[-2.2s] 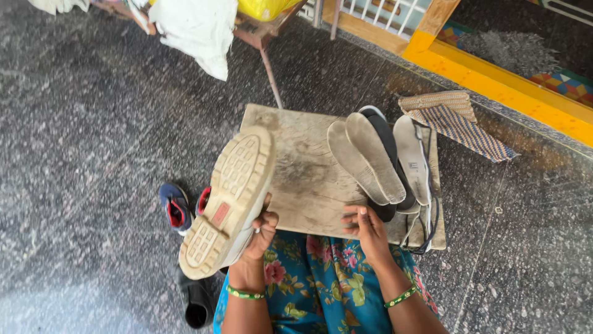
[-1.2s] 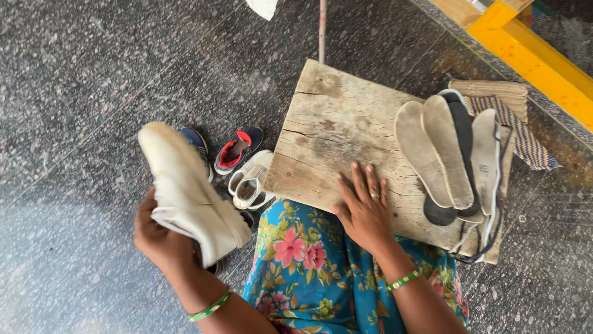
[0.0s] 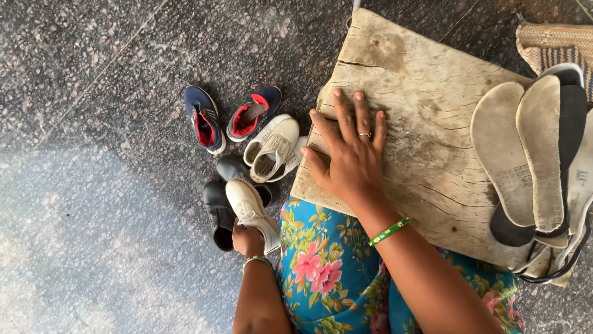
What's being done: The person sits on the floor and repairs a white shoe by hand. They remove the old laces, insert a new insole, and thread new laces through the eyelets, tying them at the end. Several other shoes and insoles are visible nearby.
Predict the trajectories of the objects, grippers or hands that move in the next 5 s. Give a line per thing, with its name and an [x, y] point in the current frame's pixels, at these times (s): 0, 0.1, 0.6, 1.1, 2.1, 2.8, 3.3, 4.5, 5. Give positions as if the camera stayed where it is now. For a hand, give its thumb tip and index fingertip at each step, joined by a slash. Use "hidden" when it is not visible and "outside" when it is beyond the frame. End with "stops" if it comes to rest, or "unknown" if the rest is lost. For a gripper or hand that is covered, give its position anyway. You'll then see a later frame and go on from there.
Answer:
white laced shoe: [252, 213] [249, 209] [239, 183] [243, 207] [157, 165] stops
white shoe without laces: [275, 151] [275, 151] [275, 151] [275, 151] [273, 147] [282, 158] [272, 151] [374, 199] [358, 183]
left hand: [244, 223]/[236, 214] [242, 220]/[232, 210] [234, 198]/[221, 187] [239, 217]/[229, 214] [259, 169]/[244, 162] [268, 183]/[264, 184] [271, 201]/[273, 191] [323, 188]/[358, 166] [298, 175]/[327, 148]
right hand: [306, 151]/[315, 113] [306, 152]/[314, 113] [307, 151]/[317, 114] [311, 150]/[318, 111] [320, 151]/[331, 116] [325, 159]/[335, 120] [350, 190]/[360, 157] [426, 257]/[444, 207] [422, 233]/[417, 192]

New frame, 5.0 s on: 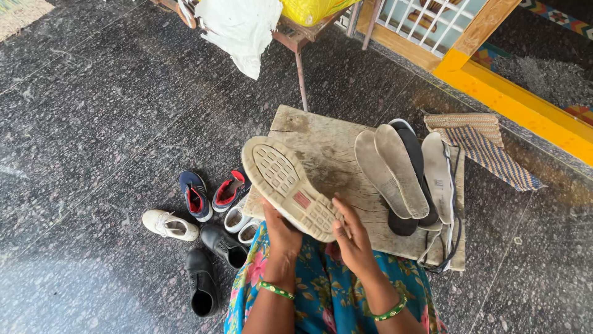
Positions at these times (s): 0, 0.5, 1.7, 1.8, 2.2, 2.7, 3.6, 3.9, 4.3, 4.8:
white shoe without laces: [291, 189] [267, 217] [388, 201] [405, 202] [544, 185] [551, 173] [558, 178] [574, 180] [588, 177] [568, 167]
beige insole: [401, 171] [401, 171] [401, 171] [401, 171] [401, 171] [401, 171] [391, 163] [385, 162] stops
left hand: [263, 199]/[283, 183] [253, 201]/[271, 184] [332, 214]/[325, 215] [331, 213]/[325, 217] [358, 231]/[344, 221] [394, 248]/[372, 219] [398, 253]/[377, 217] stops
right hand: [338, 220]/[335, 198] [365, 207]/[358, 196] [346, 217]/[349, 211] [345, 221]/[352, 216] [369, 211]/[375, 209] [430, 227]/[433, 203] [401, 223]/[411, 202] [401, 224]/[402, 205] [419, 215]/[428, 198] [414, 196]/[419, 191]

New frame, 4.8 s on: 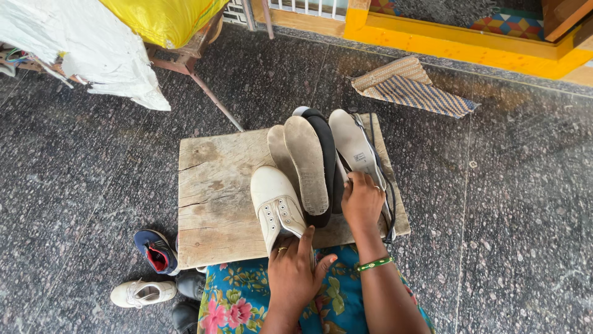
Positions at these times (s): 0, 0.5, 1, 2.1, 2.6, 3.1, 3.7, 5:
white shoe without laces: [279, 210] [278, 209] [273, 209] [267, 221] [269, 220] [275, 218] stops
white insole with dark underside: [339, 165] [359, 162] [387, 152] [198, 260] [205, 257] [230, 266] [292, 297] [294, 255]
left hand: [335, 255]/[309, 226] [334, 256]/[307, 224] [328, 251]/[299, 234] [200, 258]/[223, 238] [210, 258]/[232, 245] [229, 275]/[238, 244] [287, 284]/[291, 272] [291, 273]/[298, 261]
right hand: [349, 183]/[352, 176] [390, 185]/[390, 172] [441, 192]/[443, 186] [284, 244]/[270, 218] [288, 229]/[271, 213] [290, 226]/[279, 206] [286, 228]/[277, 209] [286, 226]/[283, 206]

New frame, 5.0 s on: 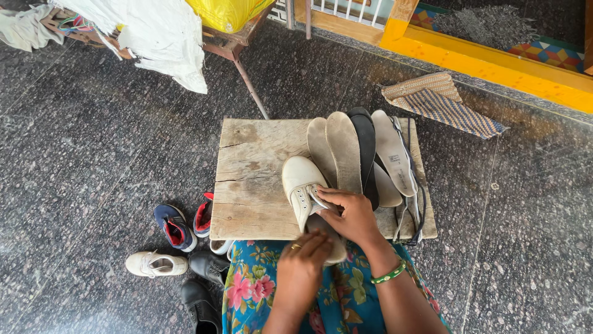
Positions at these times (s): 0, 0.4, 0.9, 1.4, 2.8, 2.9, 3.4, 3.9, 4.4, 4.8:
white insole with dark underside: [327, 238] [326, 235] [325, 230] [322, 228] hidden hidden [315, 229] hidden hidden hidden
left hand: [323, 254]/[330, 243] [338, 258]/[330, 236] [337, 245]/[335, 240] [344, 261]/[331, 245] [349, 256]/[328, 214] [348, 255]/[329, 216] [291, 218]/[287, 218] [299, 212]/[301, 195] [297, 206]/[302, 199] [296, 206]/[302, 198]
right hand: [319, 210]/[318, 190] [321, 208]/[320, 190] [322, 209]/[319, 190] [320, 209]/[319, 190] [320, 210]/[319, 190] [320, 212]/[319, 191] [323, 243]/[315, 240] [319, 236]/[313, 224] [302, 245]/[307, 242] [301, 235]/[300, 220]

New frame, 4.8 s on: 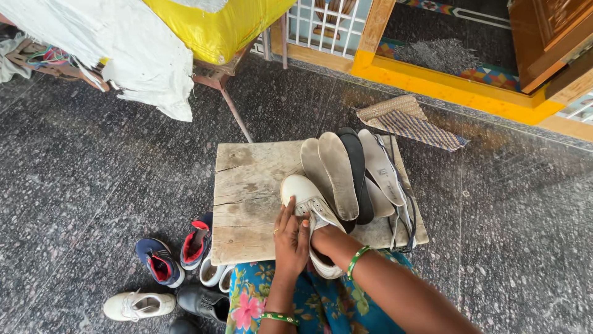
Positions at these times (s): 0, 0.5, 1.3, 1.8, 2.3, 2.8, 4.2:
white shoelace: hidden hidden hidden hidden [407, 218] [404, 213] [378, 209]
left hand: [305, 221]/[308, 213] [305, 221]/[307, 214] [319, 240]/[302, 213] [342, 266]/[301, 225] [338, 261]/[300, 220] [318, 252]/[295, 220] [313, 250]/[295, 230]
right hand: [307, 251]/[303, 236] [297, 239]/[299, 235] [289, 230]/[288, 222] [297, 244]/[292, 235] [347, 229]/[344, 226] [397, 195]/[400, 187] [371, 256]/[366, 248]

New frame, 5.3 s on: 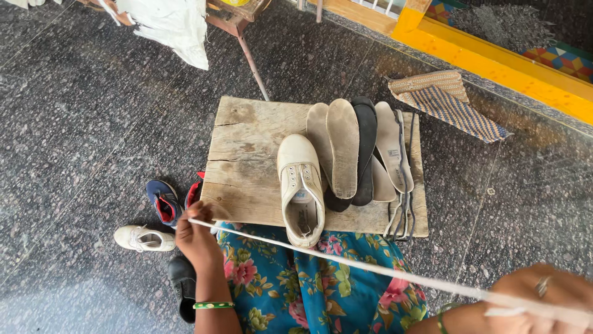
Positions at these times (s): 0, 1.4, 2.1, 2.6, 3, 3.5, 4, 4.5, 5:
white shoe without laces: [300, 186] [298, 187] [300, 208] [302, 211] [304, 214] [302, 208] stops
white shoelace: [347, 263] [306, 240] [296, 242] [301, 244] [303, 245] [292, 245] stops
left hand: [195, 211]/[200, 206] [265, 201]/[264, 188] [283, 205]/[284, 196] [282, 205]/[283, 200] [284, 206]/[285, 201] [283, 208]/[290, 199] [281, 209]/[291, 200] [288, 206]/[291, 200] [287, 209]/[293, 203]
right hand: [587, 299]/[573, 312] [307, 209]/[308, 187] [315, 223]/[310, 211] [322, 228]/[323, 221] [321, 238]/[318, 236] [303, 241]/[296, 210] [303, 242]/[302, 214] [300, 238]/[300, 225] [300, 236]/[300, 222]

